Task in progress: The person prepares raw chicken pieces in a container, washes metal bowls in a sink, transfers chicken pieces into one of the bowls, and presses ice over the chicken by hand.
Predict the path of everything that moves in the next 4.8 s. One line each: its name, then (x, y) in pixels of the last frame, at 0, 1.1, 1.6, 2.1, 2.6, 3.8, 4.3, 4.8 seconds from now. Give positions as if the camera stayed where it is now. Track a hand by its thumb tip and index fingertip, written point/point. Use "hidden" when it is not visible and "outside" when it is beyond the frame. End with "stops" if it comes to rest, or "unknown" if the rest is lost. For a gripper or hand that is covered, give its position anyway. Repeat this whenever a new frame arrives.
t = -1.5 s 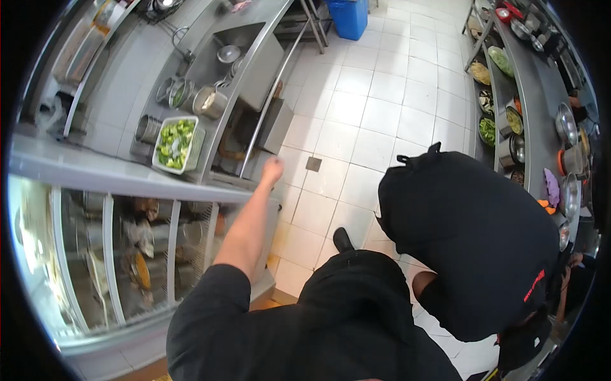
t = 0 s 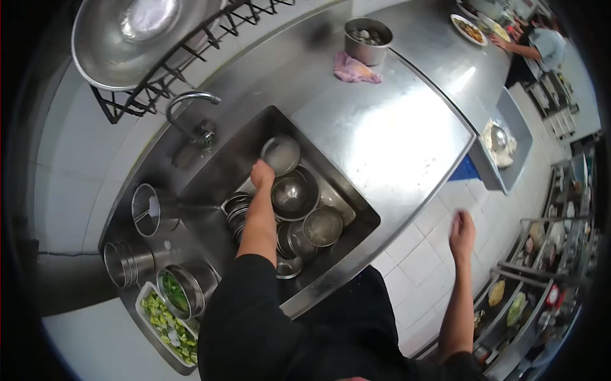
small steel bowl: (281, 154) (246, 162) (251, 153) (258, 148) (253, 148) (332, 144) (342, 108) (333, 182)
left hand: (268, 164)/(265, 168) (256, 181)/(243, 173) (260, 169)/(241, 165) (266, 171)/(241, 162) (264, 177)/(258, 173) (244, 133)/(245, 139) (297, 239)/(292, 242) (299, 303)/(290, 301)
right hand: (453, 222)/(454, 218) (203, 113)/(208, 108) (258, 171)/(258, 171) (264, 163)/(264, 169) (273, 136)/(264, 123) (340, 157)/(316, 136) (330, 121)/(304, 105) (329, 138)/(302, 131)

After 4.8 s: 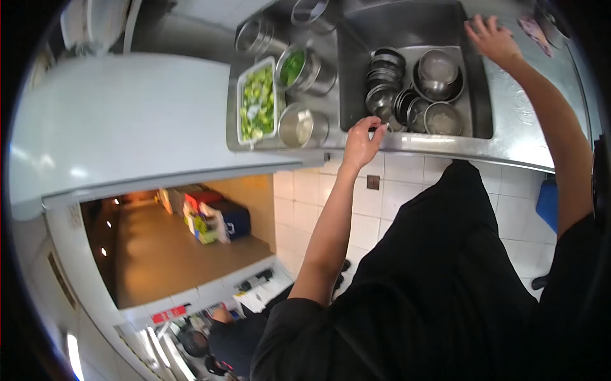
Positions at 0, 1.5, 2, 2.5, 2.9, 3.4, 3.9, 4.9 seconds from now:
small steel bowl: (476, 36) (247, 274) (250, 307) (248, 327) (246, 335) (242, 341) (214, 323) (197, 301)
left hand: (384, 129)/(378, 124) (247, 274)/(255, 281) (252, 308)/(256, 310) (250, 328)/(253, 329) (246, 336)/(248, 336) (242, 341)/(243, 340) (215, 325)/(216, 324) (198, 303)/(199, 302)
right hand: (490, 45)/(472, 24) (241, 244)/(242, 243) (234, 289)/(236, 289) (240, 301)/(241, 301) (248, 306)/(249, 305) (229, 327)/(231, 328) (221, 294)/(222, 292) (198, 295)/(200, 294)

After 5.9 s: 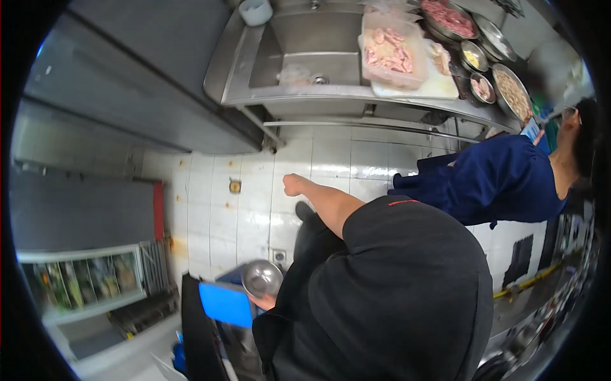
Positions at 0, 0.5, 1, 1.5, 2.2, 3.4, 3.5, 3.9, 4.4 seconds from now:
small steel bowl: (262, 280) (214, 125) (282, 91) (315, 39) (336, 27) (331, 33) stops
raw chicken wing: hidden hidden (389, 33) (398, 24) (339, 30) (333, 36) stops
raw chicken wing: hidden hidden hidden hidden hidden (388, 24) (382, 26) (376, 30) (369, 23)
left hand: (260, 288)/(244, 284) (195, 132)/(195, 117) (265, 91)/(265, 84) (307, 43)/(302, 42) (323, 31)/(322, 23) (317, 38)/(316, 31) stops
right hand: (288, 187)/(287, 186) (318, 50)/(320, 49) (390, 39)/(389, 33) (397, 29)/(394, 24) (375, 21)/(375, 19) (400, 13)/(382, 11) (391, 14)/(376, 14) (383, 24)/(380, 25) (379, 21)/(373, 22)

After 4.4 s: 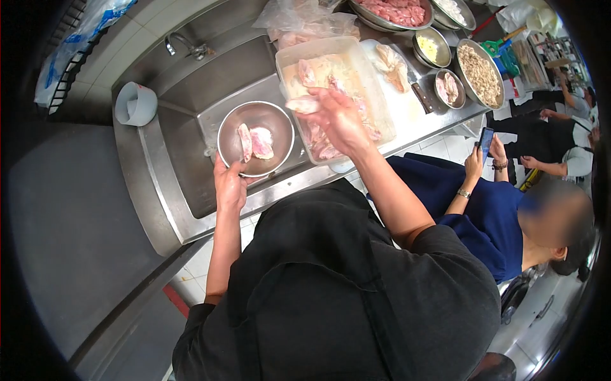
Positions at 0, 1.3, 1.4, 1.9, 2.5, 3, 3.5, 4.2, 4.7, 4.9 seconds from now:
small steel bowl: (256, 139) (254, 140) (257, 140) (257, 141) (255, 146) (248, 147) (252, 146) (262, 144) (257, 152) (255, 151)
raw chicken wing: (262, 143) (265, 145) (266, 144) (267, 145) (267, 148) (262, 150) (266, 148) (275, 145) (270, 151) (268, 150)
raw chicken wing: (303, 105) (251, 141) (253, 142) (253, 142) hidden hidden hidden hidden hidden hidden
raw chicken wing: (336, 84) (336, 84) (330, 77) (325, 76) (250, 155) (243, 157) (248, 157) (266, 144) hidden hidden
raw chicken wing: hidden hidden hidden hidden (351, 103) (344, 94) (335, 91) (256, 162) stops
left hand: (244, 165)/(232, 140) (243, 166)/(232, 143) (245, 165)/(234, 142) (247, 166)/(235, 143) (245, 170)/(234, 146) (241, 170)/(230, 150) (244, 168)/(232, 149) (252, 168)/(241, 146) (248, 175)/(236, 154) (246, 174)/(233, 153)
right hand: (317, 97)/(306, 97) (334, 87)/(333, 85) (336, 83)/(334, 75) (322, 71)/(322, 65) (352, 103)/(357, 92) (345, 98)/(348, 84) (342, 95)/(349, 80) (314, 88)/(306, 87) (304, 111)/(297, 102) (303, 111)/(304, 103)

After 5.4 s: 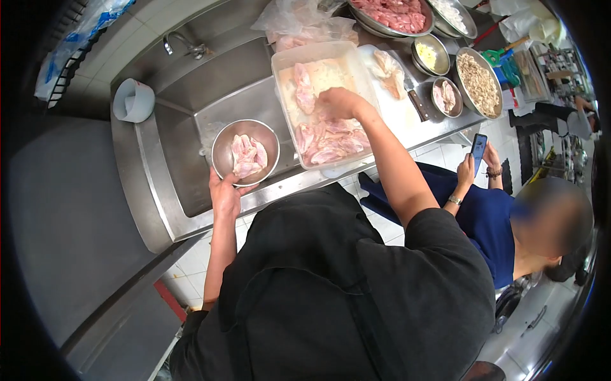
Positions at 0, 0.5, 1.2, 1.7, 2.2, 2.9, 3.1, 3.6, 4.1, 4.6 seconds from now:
small steel bowl: (245, 152) (248, 144) (249, 147) (248, 146) (249, 140) (254, 141) (254, 139) (249, 144) stops
raw chicken wing: (260, 153) (263, 145) stops
raw chicken wing: (247, 169) (249, 161) (250, 163) (249, 162) (250, 157) (254, 155) (256, 156) (249, 160) stops
raw chicken wing: (327, 111) (328, 98) (334, 89) (367, 208) (410, 244) (266, 95) (247, 135) (235, 138) stops
raw chicken wing: hidden hidden hidden hidden hidden hidden hidden (341, 118) (336, 90) (343, 81)
left hand: (237, 174)/(226, 153) (238, 169)/(225, 146) (238, 171)/(227, 148) (237, 170)/(226, 147) (237, 165)/(225, 141) (240, 161)/(230, 136) (241, 165)/(232, 138) (237, 169)/(227, 145) stops
right hand: (325, 110)/(322, 103) (335, 100)/(329, 89) (346, 93)/(334, 79) (409, 174)/(400, 126) (498, 129)/(464, 108) (284, 99)/(272, 78) (294, 88)/(281, 87) (345, 121)/(340, 113) (343, 97)/(338, 86) (360, 87)/(349, 76)

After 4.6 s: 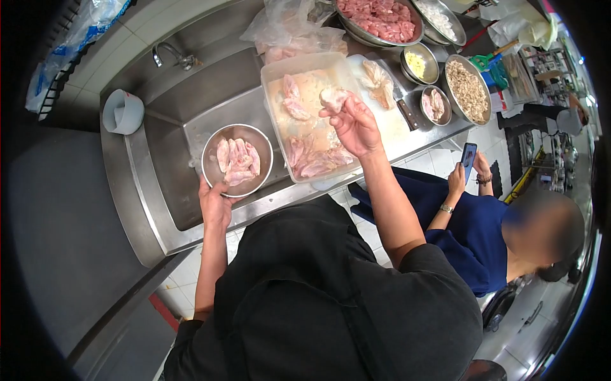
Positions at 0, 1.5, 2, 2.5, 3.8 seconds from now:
raw chicken wing: (333, 99) (237, 161) (234, 163) (224, 168) (233, 160)
raw chicken wing: hidden hidden hidden (308, 143) (367, 136)
right hand: (350, 104)/(339, 93) (253, 159)/(244, 147) (250, 139)/(246, 130) (311, 145)/(304, 130) (373, 144)/(368, 125)

